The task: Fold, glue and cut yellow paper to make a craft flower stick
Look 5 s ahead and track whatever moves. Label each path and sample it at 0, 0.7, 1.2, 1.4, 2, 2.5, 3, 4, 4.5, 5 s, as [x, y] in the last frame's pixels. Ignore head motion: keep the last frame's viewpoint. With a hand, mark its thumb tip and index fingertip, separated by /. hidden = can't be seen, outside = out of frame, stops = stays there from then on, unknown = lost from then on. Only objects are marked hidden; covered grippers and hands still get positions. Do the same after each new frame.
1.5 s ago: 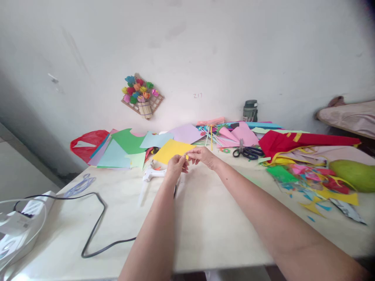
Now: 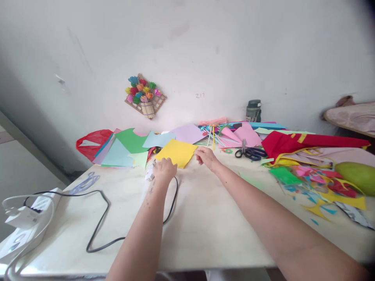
yellow paper sheet: [176, 153] [176, 154] [176, 154] [176, 154] [171, 151] [167, 149] [174, 145] [181, 138] [175, 144] [180, 155]
white hot glue gun: [150, 173] [146, 169] [146, 165] [146, 165] [141, 169] stops
left hand: [176, 164]/[171, 164] [161, 171]/[161, 170] [158, 170]/[159, 169] [155, 171]/[156, 170] [154, 172]/[155, 170] [154, 172]/[155, 171] [156, 173]/[156, 171] [165, 150]/[165, 152] [165, 151]/[164, 154] [167, 150]/[167, 152]
right hand: [196, 152]/[197, 155] [192, 165]/[183, 161] [190, 158]/[187, 158] [191, 161]/[185, 157] [181, 152]/[180, 152] [177, 145]/[176, 146] [183, 141]/[183, 142] [204, 140]/[202, 137] [205, 150]/[204, 149] [199, 146]/[198, 144]

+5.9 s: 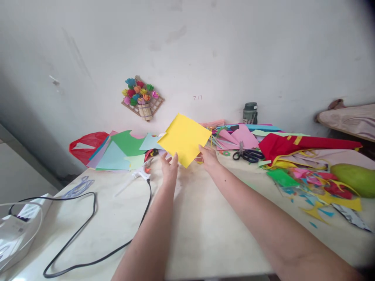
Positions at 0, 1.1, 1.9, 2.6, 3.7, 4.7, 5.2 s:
yellow paper sheet: [185, 140] [174, 143] [180, 150] [183, 158] [185, 156] stops
small yellow disc: [199, 162] [200, 160] [222, 152] hidden [225, 154] stops
right hand: [198, 147]/[197, 148] [202, 161]/[202, 159] [227, 146]/[226, 148] [212, 156]/[209, 149] [201, 167]/[199, 169] [196, 171]/[195, 170] [194, 171]/[197, 171]

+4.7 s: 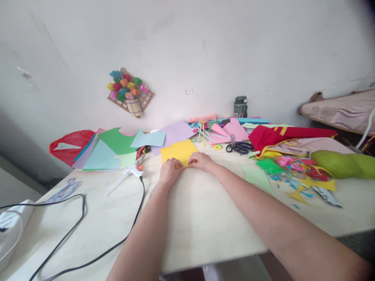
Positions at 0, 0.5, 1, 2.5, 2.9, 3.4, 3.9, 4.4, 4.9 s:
left hand: [183, 167]/[182, 168] [181, 168]/[179, 168] [181, 167]/[179, 169] [194, 174]/[188, 168] [193, 173]/[188, 169] [194, 173]/[189, 166] [194, 173]/[189, 168] [196, 172]/[192, 165] [198, 172]/[192, 166]
right hand: [189, 166]/[189, 165] [188, 166]/[190, 165] [187, 165]/[191, 165] [190, 162]/[193, 165] [192, 166]/[194, 165] [191, 165]/[195, 164] [196, 163]/[198, 162] [196, 163]/[199, 163] [199, 162]/[202, 161]

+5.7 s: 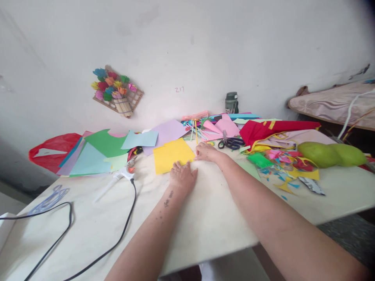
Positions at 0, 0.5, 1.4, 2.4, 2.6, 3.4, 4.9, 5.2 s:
left hand: [196, 170]/[188, 162] [197, 170]/[189, 163] [168, 173]/[168, 168] [167, 172]/[166, 174] [167, 173]/[166, 174] [162, 176]/[160, 173] [165, 171]/[160, 161] [162, 172]/[158, 163]
right hand: [195, 159]/[197, 156] [196, 156]/[197, 152] [183, 162]/[182, 162] [171, 169]/[174, 158] [171, 170]/[175, 155] [169, 170]/[174, 155] stops

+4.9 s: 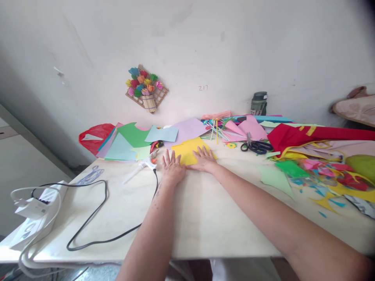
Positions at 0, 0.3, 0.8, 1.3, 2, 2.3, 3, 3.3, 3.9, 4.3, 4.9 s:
left hand: [184, 165]/[180, 156] [182, 166]/[178, 158] [181, 164]/[179, 154] [205, 166]/[195, 155] [207, 169]/[194, 159] [201, 167]/[193, 158] [201, 166]/[190, 162] [202, 166]/[188, 167] [202, 169]/[186, 163] [200, 169]/[183, 167] [201, 167]/[188, 158]
right hand: [187, 166]/[194, 151] [187, 166]/[193, 151] [187, 166]/[193, 151] [190, 165]/[192, 152] [201, 160]/[200, 151] [201, 159]/[200, 151] unknown

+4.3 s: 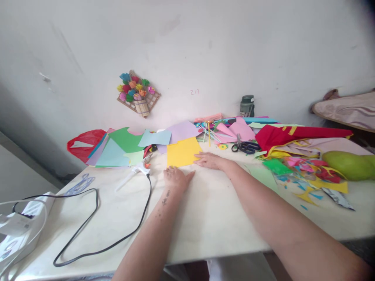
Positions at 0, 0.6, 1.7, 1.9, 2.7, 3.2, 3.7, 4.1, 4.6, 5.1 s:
left hand: [193, 171]/[177, 170] [194, 170]/[181, 161] [203, 169]/[199, 162] [204, 169]/[199, 162] [199, 161]/[195, 160] [197, 161]/[195, 162] [201, 160]/[195, 157] [201, 160]/[193, 155] [200, 160]/[193, 155] [197, 159]/[193, 155]
right hand: [198, 164]/[193, 163] [209, 163]/[203, 161] [205, 158]/[202, 159] [205, 159]/[203, 159] [205, 160]/[206, 161] [205, 160]/[206, 160] [204, 161]/[206, 158] [205, 162]/[203, 151] [207, 155]/[203, 154] [205, 160]/[204, 161]

